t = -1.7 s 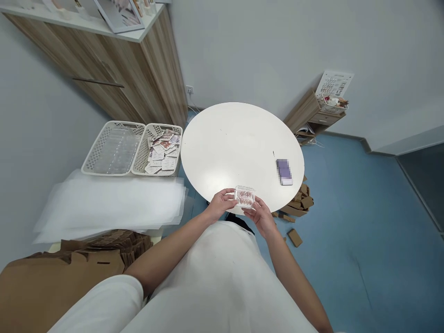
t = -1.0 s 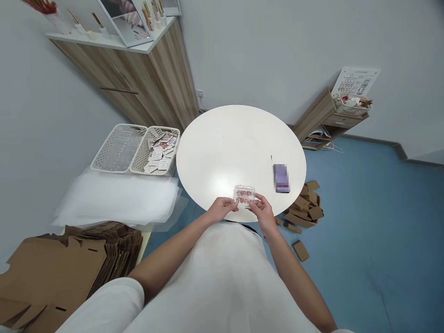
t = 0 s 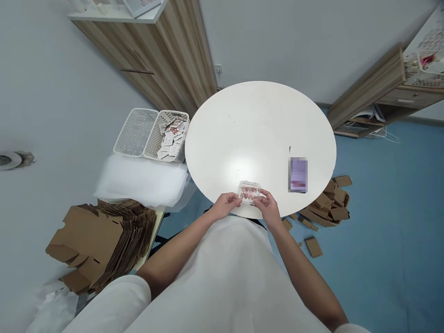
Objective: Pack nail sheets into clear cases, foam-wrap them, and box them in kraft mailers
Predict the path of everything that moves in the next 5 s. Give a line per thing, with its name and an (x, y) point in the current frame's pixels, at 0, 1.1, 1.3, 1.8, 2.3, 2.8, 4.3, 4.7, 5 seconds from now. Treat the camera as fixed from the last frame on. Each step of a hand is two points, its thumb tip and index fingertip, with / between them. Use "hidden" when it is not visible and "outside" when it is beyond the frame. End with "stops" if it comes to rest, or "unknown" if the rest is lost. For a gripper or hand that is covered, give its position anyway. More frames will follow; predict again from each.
clear plastic case with nail sheet: (249, 192) (197, 156) (197, 152) (196, 144) stops
left hand: (242, 200)/(239, 207) (195, 159)/(193, 152) (195, 155)/(193, 150) (193, 154)/(188, 146) (187, 176)/(184, 167) (184, 206)/(185, 195) (125, 220)/(126, 207) (129, 180)/(135, 180) (140, 178)/(145, 182)
right hand: (255, 200)/(258, 191) (194, 163)/(205, 157) (194, 158)/(204, 152) (193, 154)/(206, 145) (200, 173)/(208, 164) (210, 189)/(212, 185) (164, 205)/(168, 197) (142, 185)/(149, 172) (146, 185)/(150, 174)

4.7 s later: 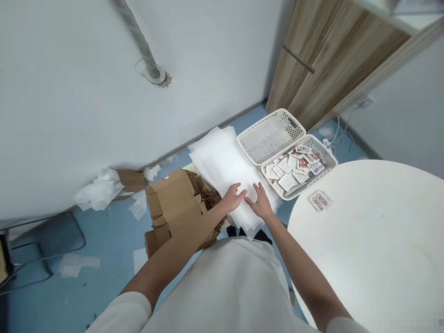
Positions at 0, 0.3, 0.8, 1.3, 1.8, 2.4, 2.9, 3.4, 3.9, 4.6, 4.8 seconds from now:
white foam wrap sheet: (232, 176) (232, 176) (228, 170) (229, 172) (228, 173) (232, 181) (273, 224) (364, 302) (398, 320) (385, 304) (373, 297)
left hand: (246, 191)/(241, 185) (242, 183)/(237, 182) (238, 182)/(240, 185) (240, 182)/(240, 184) (233, 184)/(235, 187) (240, 195)/(235, 186) unknown
right hand: (245, 198)/(254, 185) (241, 192)/(248, 180) (240, 196)/(238, 185) (241, 198)/(235, 189) (239, 184)/(238, 177) (255, 186)/(244, 179) (326, 263)/(308, 246) outside outside outside outside/(429, 329)

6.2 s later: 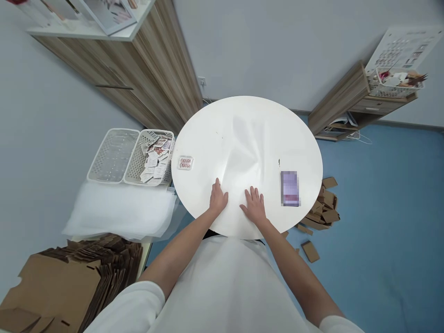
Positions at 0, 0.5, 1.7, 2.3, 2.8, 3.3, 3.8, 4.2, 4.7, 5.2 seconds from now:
clear plastic case with nail sheet: (185, 163) (185, 163) (189, 165) (232, 192) (240, 197) (235, 205) (235, 205) (235, 205) (235, 205) hidden
white foam wrap sheet: (243, 171) (242, 175) (242, 175) (242, 175) (242, 175) (242, 175) (238, 188) (239, 189) (238, 190) (237, 192)
left hand: (226, 194)/(218, 180) (226, 205)/(227, 194) (185, 179)/(182, 167) (222, 205)/(225, 190) (234, 214)/(235, 200) (225, 227)/(227, 214) (216, 218)/(218, 219) (218, 206)/(219, 207) (219, 203)/(224, 198) (225, 219)/(231, 207)
right hand: (242, 205)/(245, 191) (244, 204)/(244, 194) (195, 182)/(196, 169) (241, 211)/(237, 197) (247, 218)/(244, 204) (244, 220)/(242, 219) (235, 238)/(237, 226) (251, 219)/(248, 222) (249, 215)/(247, 208) (235, 220)/(237, 211)

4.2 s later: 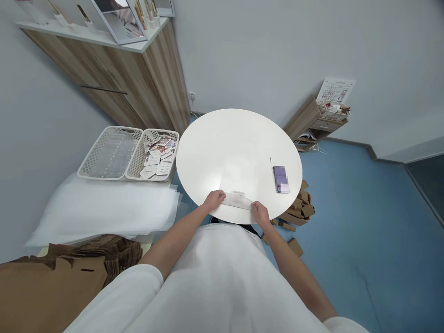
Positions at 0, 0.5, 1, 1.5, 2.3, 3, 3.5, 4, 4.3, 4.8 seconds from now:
white foam wrap sheet: (239, 183) (238, 184) (238, 186) (237, 190) (236, 184) (236, 189) (236, 188) (233, 187) (233, 186) (234, 198)
left hand: (225, 196)/(225, 198) (224, 195)/(228, 190) (232, 208)/(236, 197) (234, 208)/(234, 203) (225, 189)/(223, 185) (232, 206)/(235, 196) (232, 198)/(231, 196) (219, 189)/(218, 188) (230, 201)/(233, 187) (227, 212)/(231, 200)
right hand: (254, 205)/(251, 209) (251, 203)/(249, 197) (239, 209)/(240, 200) (241, 209)/(241, 205) (253, 193)/(251, 186) (242, 208)/(239, 197) (244, 197)/(242, 195) (252, 189)/(251, 184) (239, 201)/(238, 191) (239, 214)/(239, 204)

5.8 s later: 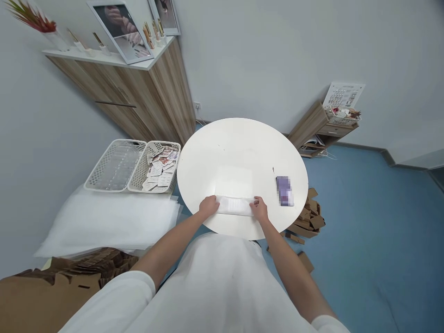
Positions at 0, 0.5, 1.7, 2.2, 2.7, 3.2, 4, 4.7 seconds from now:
left hand: (217, 204)/(216, 203) (228, 217)/(231, 205) (234, 208)/(237, 197) (234, 215)/(238, 200) (241, 225)/(244, 208) (235, 227)/(242, 214) unknown
right hand: (253, 204)/(254, 198) (238, 218)/(237, 206) (246, 205)/(252, 198) (244, 200)/(248, 199) (250, 206)/(251, 206) (246, 212)/(244, 204) (235, 219)/(235, 206) (236, 211)/(237, 201)

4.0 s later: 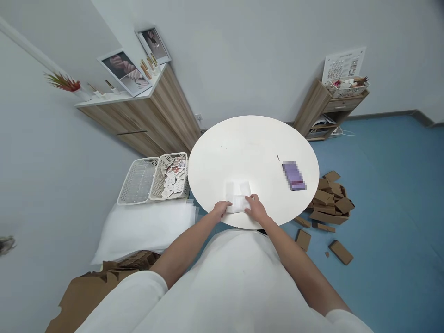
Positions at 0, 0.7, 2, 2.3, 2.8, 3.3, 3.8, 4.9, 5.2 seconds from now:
white foam wrap sheet: (238, 199) (246, 188) (247, 188) (250, 195) (247, 191) (249, 191) (233, 186) (197, 173) (197, 174)
right hand: (247, 211)/(245, 198) (247, 203)/(246, 194) (253, 206)/(246, 195) (254, 203)/(254, 203) (253, 196)/(254, 185) (252, 205)/(253, 192) (237, 198)/(239, 187) (200, 185)/(204, 174) (204, 189)/(209, 177)

